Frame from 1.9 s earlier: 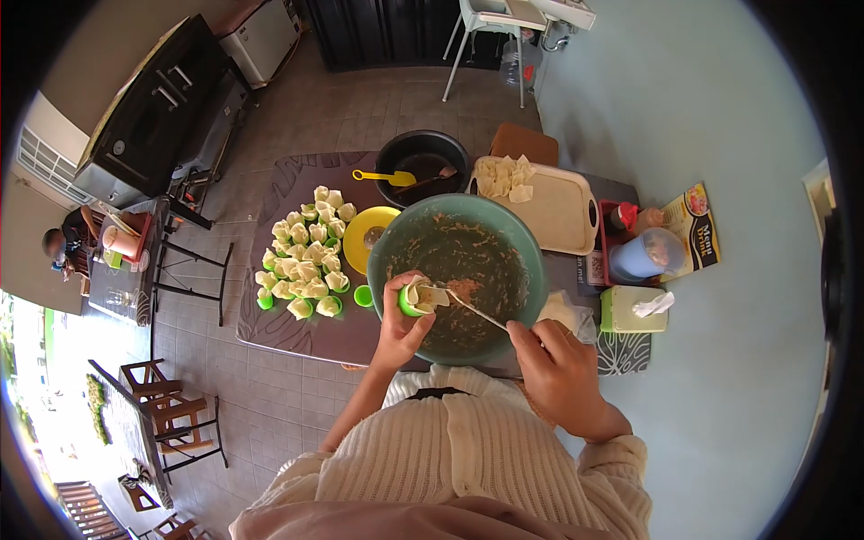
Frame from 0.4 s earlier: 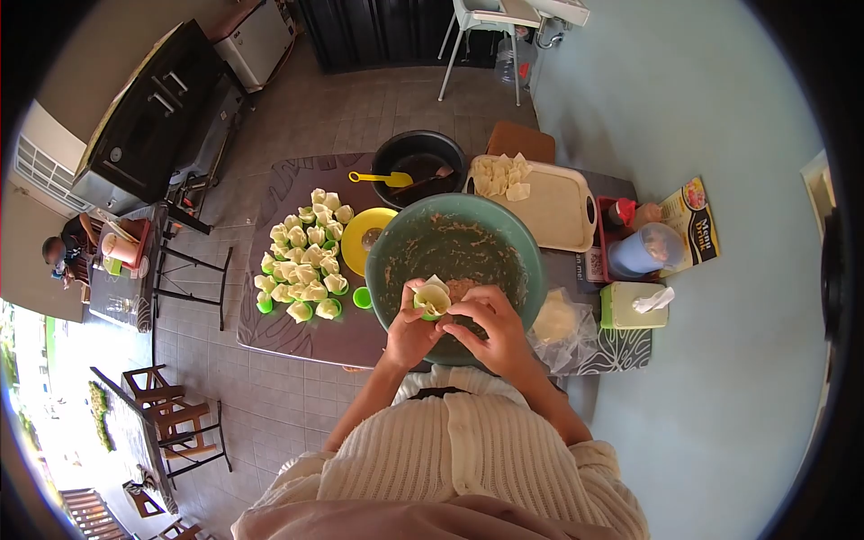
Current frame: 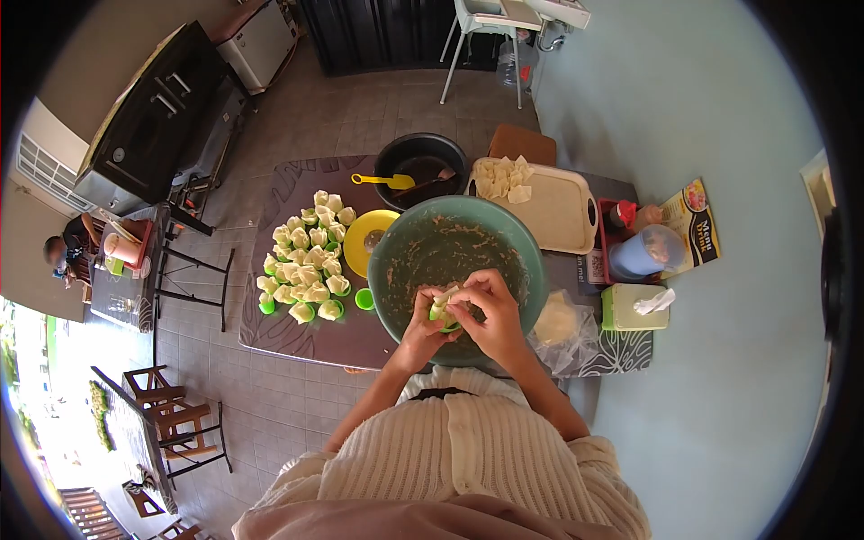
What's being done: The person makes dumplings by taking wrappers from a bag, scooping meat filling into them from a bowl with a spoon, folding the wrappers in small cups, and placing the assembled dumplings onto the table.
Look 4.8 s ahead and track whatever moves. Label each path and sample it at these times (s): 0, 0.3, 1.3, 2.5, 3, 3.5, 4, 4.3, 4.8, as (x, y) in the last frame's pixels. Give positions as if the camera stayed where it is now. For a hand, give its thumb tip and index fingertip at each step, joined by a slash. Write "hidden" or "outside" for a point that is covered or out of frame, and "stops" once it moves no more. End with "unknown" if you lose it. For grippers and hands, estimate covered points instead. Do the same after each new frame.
green cup with dumpling: (443, 309) (449, 310) (386, 296) (333, 310) stops
left hand: (441, 320)/(442, 295) (442, 313)/(446, 295) (388, 302)/(383, 286) (277, 345)/(274, 345) (267, 312)/(264, 308) (318, 302)/(317, 299) (340, 300)/(340, 296) (398, 302)/(402, 296) (513, 329)/(523, 320)
right hand: (453, 309)/(458, 300) (457, 303)/(463, 289) (473, 307)/(481, 280) (583, 301)/(587, 294) (575, 343)/(580, 332) (574, 335)/(580, 329) (582, 334)/(584, 333) (594, 336)/(595, 331) (591, 332)/(587, 324)

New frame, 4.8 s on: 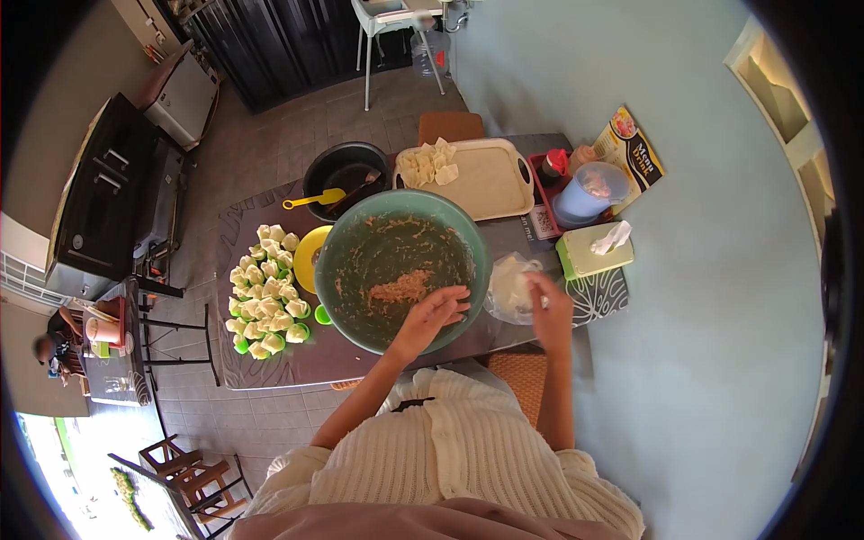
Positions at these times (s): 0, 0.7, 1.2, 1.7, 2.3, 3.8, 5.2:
square dumpling wrapper: (521, 288) (447, 290) (441, 287) (439, 286) (436, 283) (410, 292) (419, 303)
left hand: (452, 302)/(462, 291) (443, 320)/(450, 288) (436, 337)/(439, 286) (437, 339)/(430, 279) (433, 338)/(428, 278) (386, 293)/(404, 285) (413, 302)/(420, 288)
right hand: (534, 284)/(529, 277) (453, 312)/(452, 303) (441, 326)/(445, 309) (438, 326)/(445, 306) (434, 319)/(442, 303) (457, 283)/(450, 283) (459, 302)/(453, 292)

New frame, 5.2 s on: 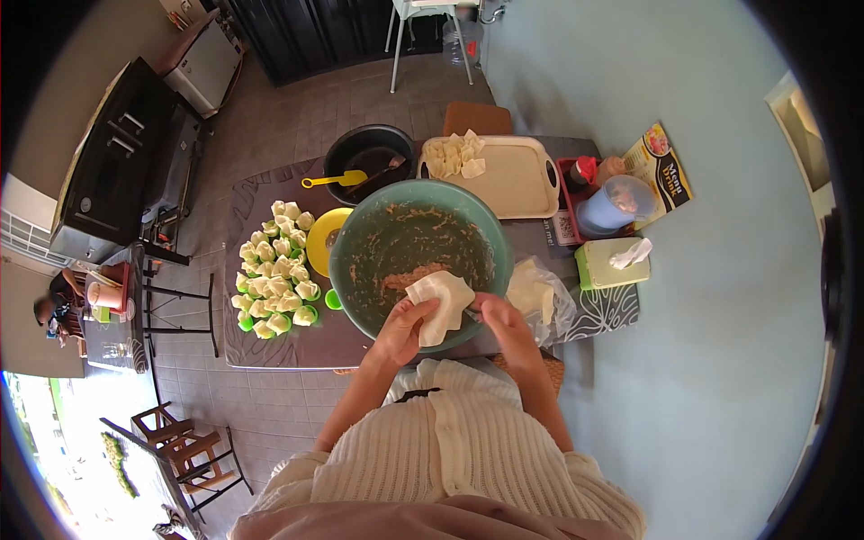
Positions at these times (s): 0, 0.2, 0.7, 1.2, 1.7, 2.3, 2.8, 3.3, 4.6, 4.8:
square dumpling wrapper: (440, 302) (449, 307) (442, 310) (450, 327) (452, 311) (443, 311) (440, 324) (422, 326) (427, 313) (421, 307)
left hand: (434, 301)/(442, 287) (438, 303)/(447, 289) (423, 308)/(429, 292) (436, 332)/(453, 299) (431, 314)/(439, 306) (426, 318)/(430, 292) (431, 320)/(434, 307) (409, 310)/(409, 305) (313, 297)/(311, 292) (322, 289)/(318, 280)
right hand: (481, 306)/(475, 295) (469, 299)/(462, 288) (462, 310)/(454, 296) (460, 324)/(451, 315) (467, 302)/(465, 296) (458, 315)/(446, 302) (444, 311)/(453, 300) (433, 315)/(436, 305) (439, 298)/(441, 291) (430, 292)/(429, 287)

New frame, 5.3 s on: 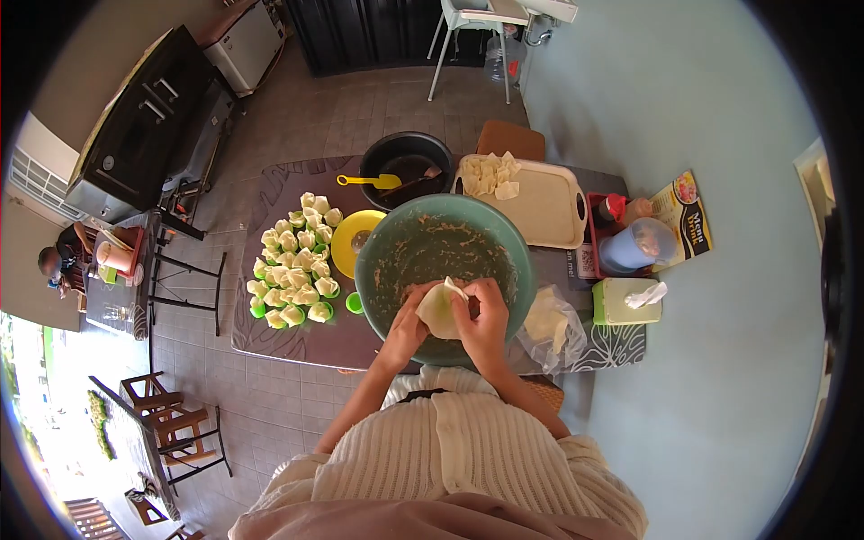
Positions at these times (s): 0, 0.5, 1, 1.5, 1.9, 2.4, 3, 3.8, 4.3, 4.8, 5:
metal spoon: hidden hidden hidden hidden hidden hidden (488, 293) (464, 277) (471, 276) (460, 276) (457, 282)
small green cup: (435, 313) (439, 312) (441, 316) (443, 320) (427, 321) (408, 323) (357, 310) (363, 298) stops
square dumpling wrapper: (440, 309) (439, 320) (440, 321) (445, 326) (442, 327) (415, 313) (359, 303) (365, 292) stops
left hand: (430, 306)/(438, 283) (429, 310)/(437, 291) (434, 307)/(440, 297) (439, 323)/(446, 300) (434, 323)/(443, 306) (407, 309)/(413, 301) (359, 305)/(365, 293) (339, 284)/(365, 276) stops
right hand: (456, 295)/(462, 294) (449, 316)/(459, 309) (448, 308)/(458, 302) (453, 317)/(456, 305) (450, 320)/(452, 310) (470, 312)/(481, 304) (499, 300)/(500, 299) (478, 285)/(479, 290) (493, 283)/(492, 285) (476, 280)/(475, 282) (473, 282)/(472, 284)

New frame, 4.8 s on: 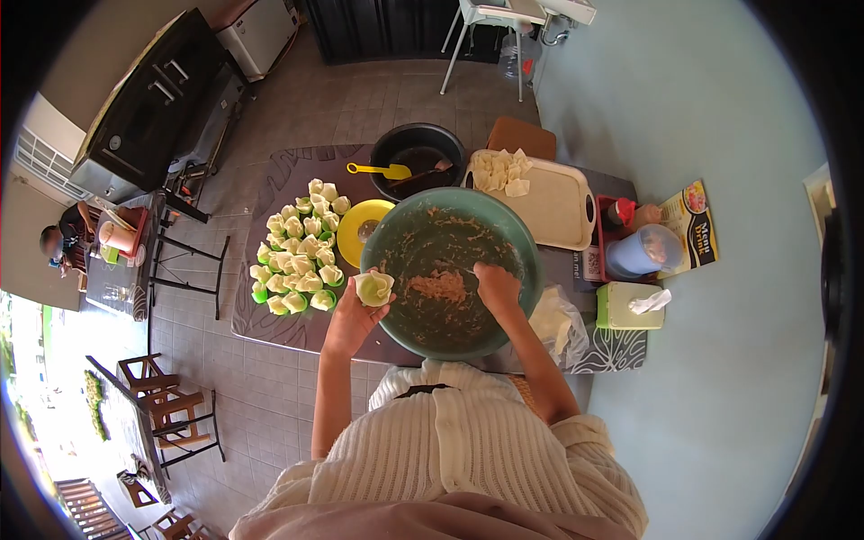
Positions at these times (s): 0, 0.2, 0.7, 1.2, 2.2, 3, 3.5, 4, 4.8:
metal spoon: (467, 271) (463, 276) (447, 278) (445, 270) (452, 273) (437, 283) (423, 286) (422, 295) (448, 280)
right hand: (483, 276)/(482, 277) (480, 278)/(478, 280) (466, 280)/(461, 281) (472, 276)/(469, 278) (463, 274)/(459, 273) (454, 286)/(455, 288) (441, 302)/(438, 292) (437, 309)/(437, 307) (485, 295)/(486, 299)

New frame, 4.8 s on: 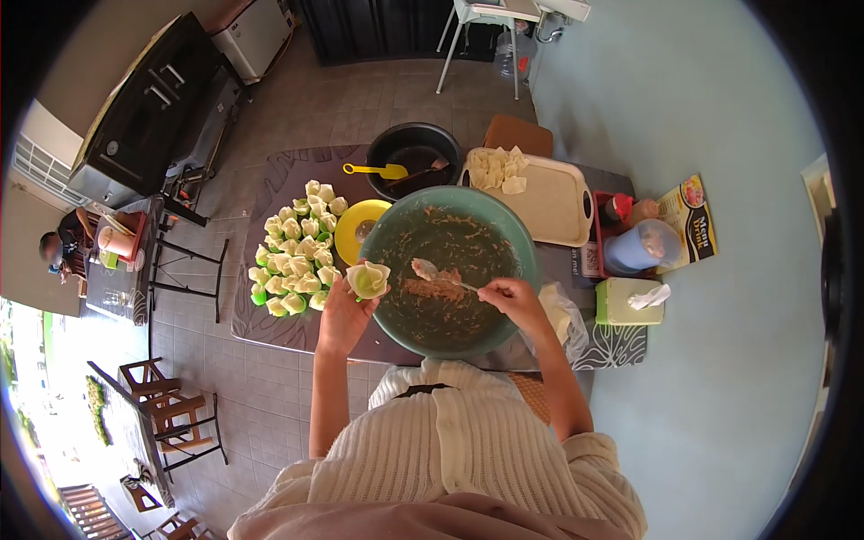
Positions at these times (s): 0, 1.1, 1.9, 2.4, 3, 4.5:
metal spoon: (445, 278) (465, 299) (480, 306) (478, 311) (481, 292) hidden
small green cup: (366, 286) (420, 297) (420, 294) (424, 298) (415, 300) (434, 313)
square dumpling wrapper: (367, 279) (428, 284) (432, 285) (437, 294) (422, 291) (437, 298)
left hand: (336, 273)/(365, 263) (413, 296)/(431, 275) (433, 307)/(433, 271) (440, 317)/(437, 275) (413, 308)/(424, 275) (425, 292)/(443, 288)
right hand: (483, 292)/(484, 297) (505, 310)/(508, 305) (525, 332)/(527, 323) (520, 335)/(523, 326) (497, 306)/(498, 301) (463, 321)/(461, 305)

